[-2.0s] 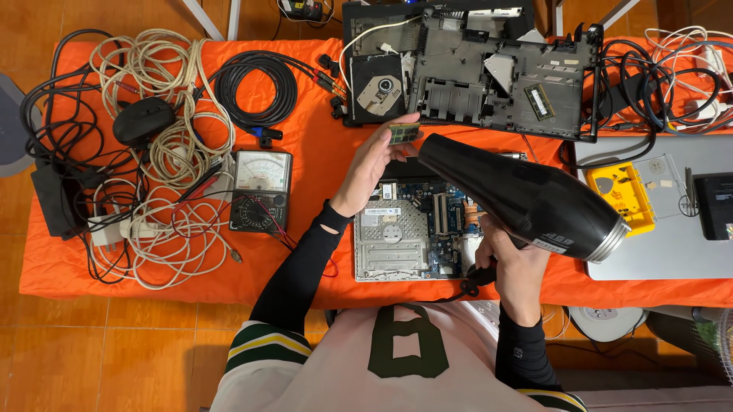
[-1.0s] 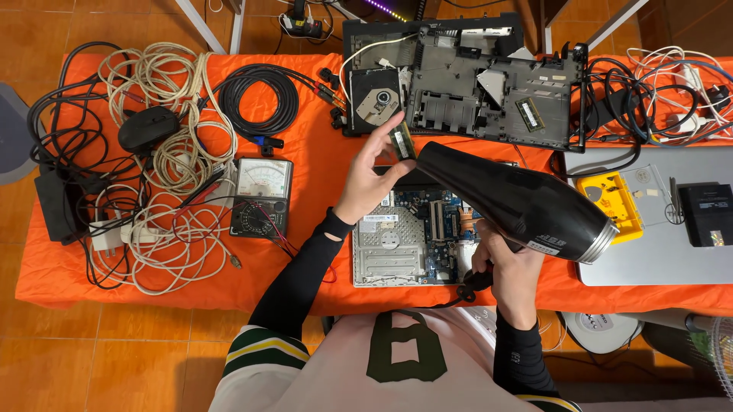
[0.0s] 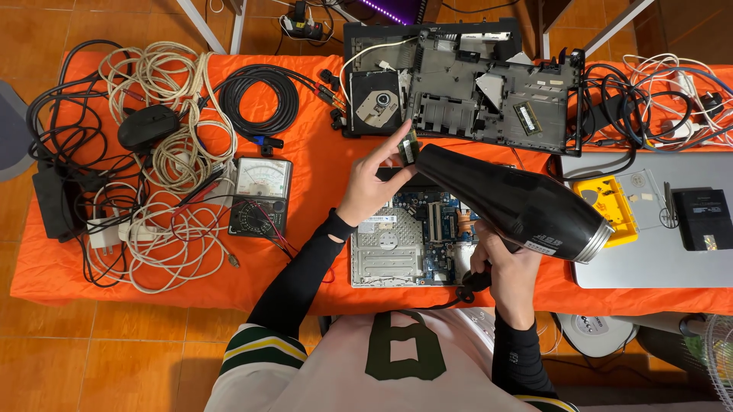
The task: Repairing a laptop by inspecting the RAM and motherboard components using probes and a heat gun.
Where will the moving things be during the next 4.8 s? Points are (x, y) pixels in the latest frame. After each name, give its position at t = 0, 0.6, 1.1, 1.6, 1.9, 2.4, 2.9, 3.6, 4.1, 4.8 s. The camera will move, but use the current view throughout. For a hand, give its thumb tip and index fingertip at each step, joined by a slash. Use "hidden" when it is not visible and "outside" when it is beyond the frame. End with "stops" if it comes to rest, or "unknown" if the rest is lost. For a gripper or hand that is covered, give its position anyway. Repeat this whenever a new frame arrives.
black hair dryer: (521, 205) (522, 198) (438, 111) (279, 70) (261, 90) (252, 100) stops
green RAM stick: (408, 148) (403, 145) (247, 129) (252, 136) (263, 134) (286, 135) (413, 166) (413, 184) stops
left hand: (415, 172)/(406, 120) (412, 169)/(398, 123) (278, 120)/(218, 124) (279, 127)/(218, 134) (291, 129)/(230, 132) (310, 133)/(256, 126) (405, 174)/(395, 152) (405, 199)/(401, 171) (405, 200)/(399, 176) (408, 199)/(404, 173)
right hand: (480, 228)/(483, 225) (486, 226)/(486, 229) (432, 155)/(450, 177) (295, 101)/(297, 110) (277, 115)/(278, 126) (324, 140)/(313, 131) (422, 189)/(426, 154) (425, 201)/(428, 170) stops

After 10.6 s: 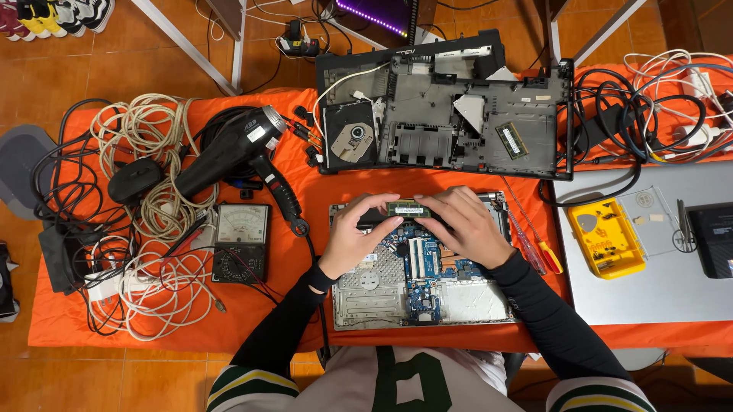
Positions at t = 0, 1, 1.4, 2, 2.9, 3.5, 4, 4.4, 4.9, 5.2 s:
left hand: (397, 221)/(395, 197) (393, 219)/(391, 196) (393, 220)/(390, 212) (392, 221)/(392, 211) (395, 230)/(394, 203) (395, 227)/(386, 202) stops

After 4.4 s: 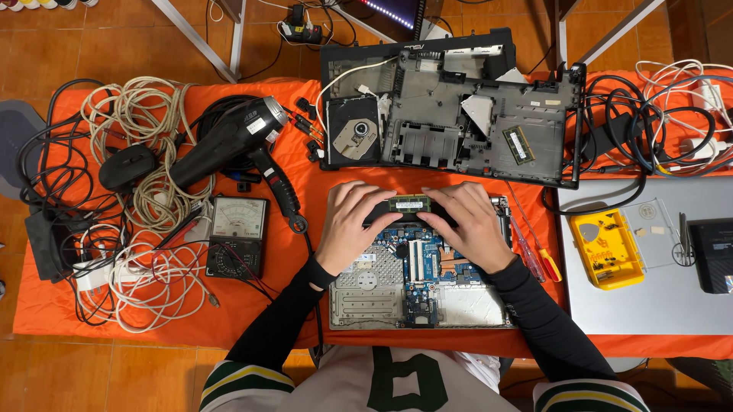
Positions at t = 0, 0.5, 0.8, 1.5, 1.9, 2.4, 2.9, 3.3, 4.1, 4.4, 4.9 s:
green RAM stick: (409, 204) (406, 206) (405, 206) (418, 211) (429, 214) (410, 217) (406, 219) (409, 216) stops
left hand: (397, 218)/(390, 192) (397, 219)/(388, 199) (394, 217)/(388, 198) (405, 219)/(399, 205) (417, 220)/(411, 206) (397, 223)/(391, 209) (396, 227)/(391, 212) (399, 222)/(394, 208) (396, 217)/(391, 202) stops
right hand: (422, 220)/(428, 189) (421, 219)/(425, 192) (419, 220)/(424, 195) (431, 224)/(435, 197) (443, 226)/(446, 201) (421, 228)/(426, 204) (419, 231)/(422, 206) (423, 229)/(426, 205) (422, 224)/(424, 201) stops

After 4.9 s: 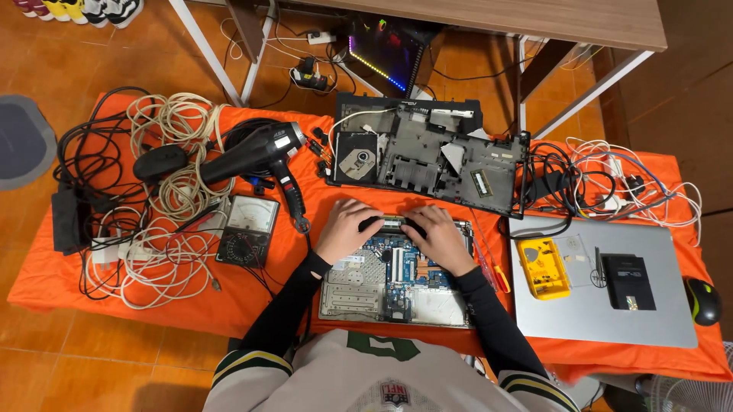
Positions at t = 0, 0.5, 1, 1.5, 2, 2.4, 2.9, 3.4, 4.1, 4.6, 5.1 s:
green RAM stick: (392, 222) (393, 219) (396, 220) (393, 220) (392, 219) (392, 218) (395, 216) (385, 213) (378, 211) stops
left hand: (382, 224)/(378, 215) (383, 222)/(381, 213) (385, 221)/(383, 212) (383, 221)/(381, 212) (381, 222)/(379, 212) (380, 222)/(378, 212) (380, 219)/(378, 209) (373, 213)/(371, 204) (367, 212)/(368, 206) (363, 208)/(363, 201) (367, 207)/(364, 197)
right hand: (404, 230)/(407, 214) (405, 227)/(406, 210) (406, 227)/(408, 211) (405, 227)/(406, 210) (403, 228)/(405, 210) (403, 227)/(405, 208) (404, 224)/(405, 207) (397, 217)/(397, 202) (392, 221)/(394, 204) (389, 216)/(390, 203) (395, 215)/(393, 205)

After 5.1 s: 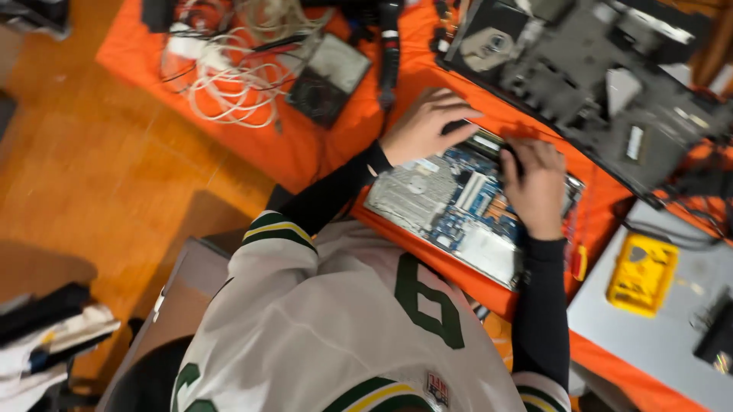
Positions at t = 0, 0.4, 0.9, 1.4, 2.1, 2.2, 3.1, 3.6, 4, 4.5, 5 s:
green RAM stick: (487, 142) (502, 151) stops
red multimeter probe: (282, 47) (282, 47) (269, 26) (476, 92) (531, 107) (527, 111) (513, 97) (485, 111) (484, 115) (486, 122) (484, 128)
black multimeter probe: (279, 41) (279, 41) hidden hidden (554, 170) (557, 173) (546, 172) (545, 173) (535, 166) (531, 174) (523, 176)
left hand: (474, 130)/(477, 116) (277, 52)/(265, 16) (265, 35)/(262, 28) (446, 101)/(479, 86) (497, 114)/(516, 108) (491, 111)/(508, 106) (483, 118)/(501, 101) (483, 101)/(486, 99) (494, 123)/(500, 99) (495, 131)/(489, 125) (493, 136)/(487, 129)
right hand: (501, 155)/(506, 142) (510, 154)/(515, 142) (506, 146)/(511, 132) (503, 140)/(534, 102) (560, 153)/(570, 148) (561, 154)/(568, 147) (541, 160)/(545, 147) (542, 162)/(526, 163) (533, 156)/(529, 148) (522, 160)/(519, 154) (513, 167)/(517, 164)

